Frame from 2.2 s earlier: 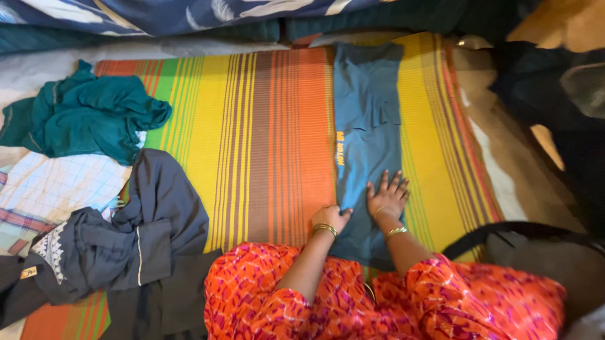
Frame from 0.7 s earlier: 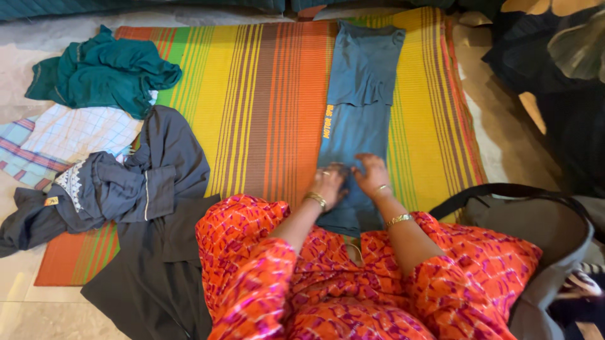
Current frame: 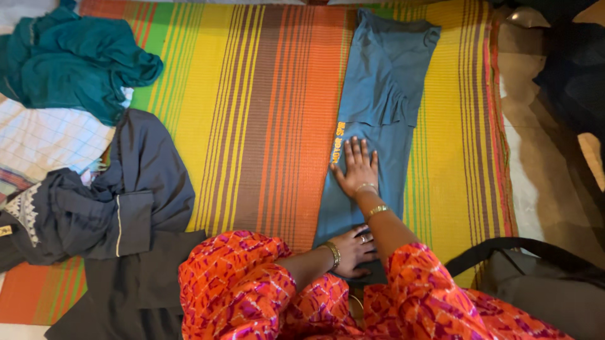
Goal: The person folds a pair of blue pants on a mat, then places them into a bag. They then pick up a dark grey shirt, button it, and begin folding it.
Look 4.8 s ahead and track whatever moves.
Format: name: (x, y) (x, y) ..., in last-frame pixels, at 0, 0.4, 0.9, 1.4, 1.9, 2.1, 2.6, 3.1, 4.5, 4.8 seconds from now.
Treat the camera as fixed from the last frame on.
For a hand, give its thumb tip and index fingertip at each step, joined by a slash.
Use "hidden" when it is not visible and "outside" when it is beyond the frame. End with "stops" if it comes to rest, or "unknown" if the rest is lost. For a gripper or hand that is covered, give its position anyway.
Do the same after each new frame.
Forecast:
left hand: (367, 273)/(383, 253) (363, 276)/(379, 256) (367, 265)/(383, 248) (338, 220)/(333, 211) (361, 244)/(350, 215) (362, 244)/(351, 215) (360, 276)/(363, 240) (345, 259)/(353, 252) (330, 199)/(325, 184) (361, 218)/(362, 196)
right hand: (331, 165)/(348, 140) (331, 144)/(348, 124) (332, 195)/(346, 168) (387, 213)/(410, 202) (346, 240)/(360, 214) (352, 237)/(385, 210) (370, 267)/(382, 244) (367, 271)/(374, 256) (405, 204)/(414, 198) (361, 218)/(369, 195)

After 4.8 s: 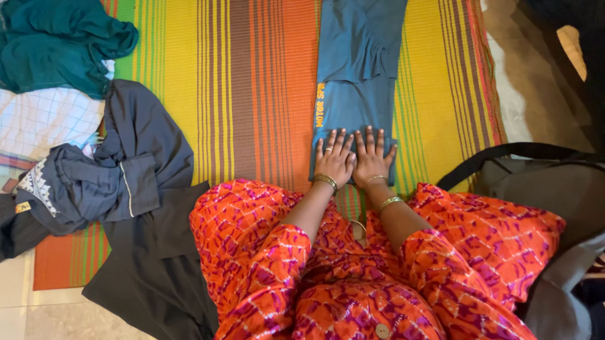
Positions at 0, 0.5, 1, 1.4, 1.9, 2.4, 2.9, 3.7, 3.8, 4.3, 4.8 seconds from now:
blue pants: (357, 85) (362, 81) (362, 81) (362, 81) (362, 81) (362, 81) (362, 81) (362, 81) (362, 81) (362, 78) (359, 105)
left hand: (353, 155)/(351, 134) (353, 154)/(348, 134) (349, 157)/(334, 134) (344, 157)/(323, 134) (306, 147)/(291, 134) (352, 169)/(348, 144) (338, 163)/(326, 138) (350, 195)/(351, 160) (340, 196)/(350, 163) (324, 168)/(336, 159) (312, 158)/(317, 156)
right hand: (353, 156)/(359, 133) (354, 155)/(360, 131) (355, 159)/(364, 136) (353, 159)/(363, 136) (391, 148)/(416, 135) (346, 177)/(346, 155) (359, 169)/(377, 140) (367, 187)/(382, 147) (365, 196)/(372, 155) (385, 167)/(377, 157) (390, 154)/(389, 151)

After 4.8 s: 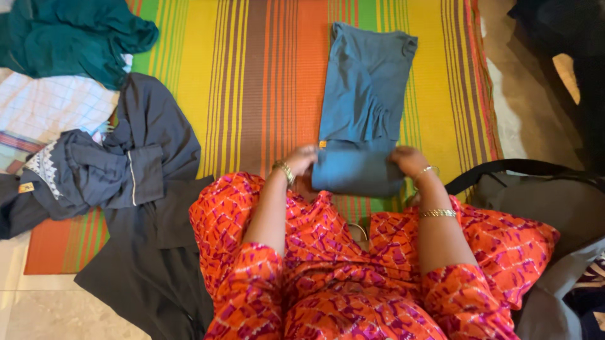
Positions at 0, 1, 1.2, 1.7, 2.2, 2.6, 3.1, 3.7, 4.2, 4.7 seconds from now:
left hand: (316, 158)/(321, 157) (316, 144)/(315, 133) (309, 147)/(309, 130) (345, 140)/(346, 122) (356, 136)/(351, 118) (373, 125)/(371, 111) (378, 88)/(368, 68) (366, 53)/(355, 32) (311, 117)/(300, 101) (318, 146)/(304, 117)
right hand: (391, 159)/(390, 156) (387, 140)/(394, 136) (388, 140)/(401, 131) (381, 127)/(388, 130) (397, 133)/(401, 137) (373, 134)/(379, 119) (368, 131)/(388, 115) (369, 129)/(392, 113) (369, 133)/(396, 115) (389, 146)/(412, 128)

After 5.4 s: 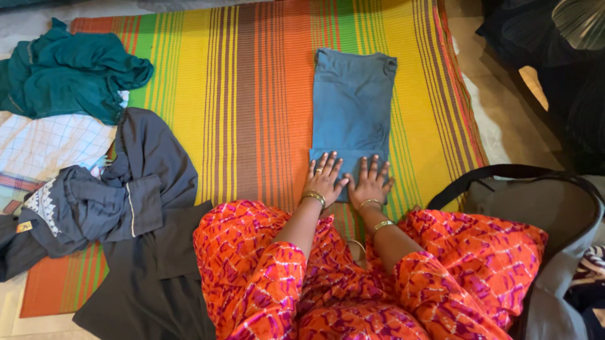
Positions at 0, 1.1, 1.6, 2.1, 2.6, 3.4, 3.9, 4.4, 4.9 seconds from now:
blue pants: (352, 127) (339, 126) (323, 126) (333, 121) stops
left hand: (346, 179)/(340, 158) (348, 144)/(336, 125) (339, 145)/(324, 125) (345, 141)/(333, 119) (308, 167)/(286, 151) (333, 186)/(311, 163) (310, 158)/(293, 150) (309, 151)/(300, 150) (311, 145)/(303, 140)
right hand: (348, 177)/(365, 157) (345, 174)/(363, 152) (345, 169)/(363, 151) (345, 167)/(367, 150) (353, 175)/(379, 160) (363, 170)/(387, 157) (370, 154)/(379, 141) (362, 151)/(372, 147) (380, 144)/(382, 146)

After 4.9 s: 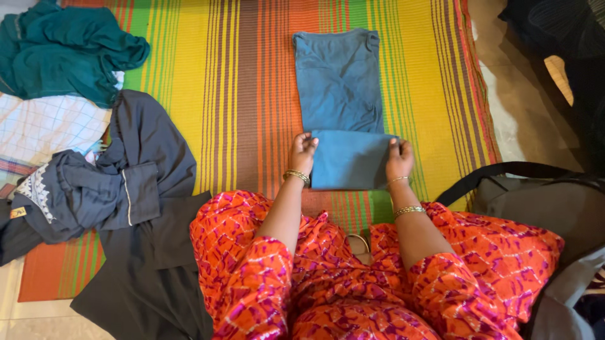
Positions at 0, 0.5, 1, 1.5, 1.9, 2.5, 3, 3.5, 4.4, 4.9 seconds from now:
left hand: (318, 141)/(310, 135) (313, 147)/(297, 130) (345, 160)/(341, 137) (351, 164)/(333, 135) (316, 166)/(292, 152) (321, 188)/(335, 167) (316, 170)/(315, 161) (306, 148)/(300, 141) (349, 167)/(346, 143) (350, 169)/(341, 143)
right hand: (392, 141)/(393, 143) (381, 145)/(389, 136) (342, 162)/(345, 137) (350, 158)/(377, 136) (397, 166)/(425, 157) (372, 184)/(368, 160) (385, 158)/(385, 156) (378, 148)/(382, 142) (337, 165)/(341, 141) (338, 167)/(341, 142)

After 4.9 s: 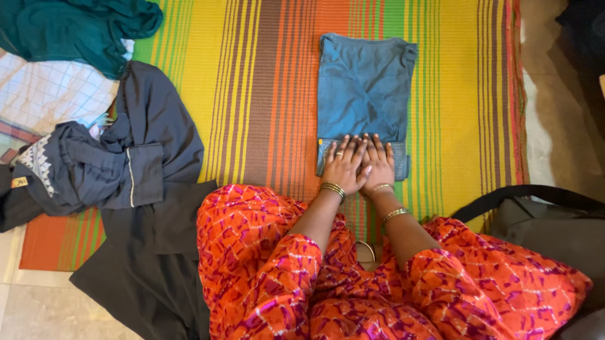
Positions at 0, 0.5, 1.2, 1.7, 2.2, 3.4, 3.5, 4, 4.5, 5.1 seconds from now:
blue pants: (363, 108) (363, 108) (369, 115) (365, 156) (366, 150) (368, 148) (368, 148) (368, 154) (363, 171) (360, 153)
left hand: (369, 165)/(363, 138) (329, 149)/(318, 130) (334, 162)/(339, 151) (333, 202)/(332, 196) (337, 171)/(325, 153) (355, 198)/(364, 160) (352, 194)/(363, 161) (342, 195)/(344, 173) (333, 164)/(323, 158) (324, 146)/(315, 139)
right hand: (356, 162)/(362, 137) (394, 149)/(412, 131) (400, 168)/(391, 155) (399, 206)/(400, 198) (396, 171)/(410, 154) (363, 186)/(370, 158) (367, 193)/(375, 158) (397, 192)/(390, 171) (393, 176)/(404, 161) (399, 150)/(409, 137)

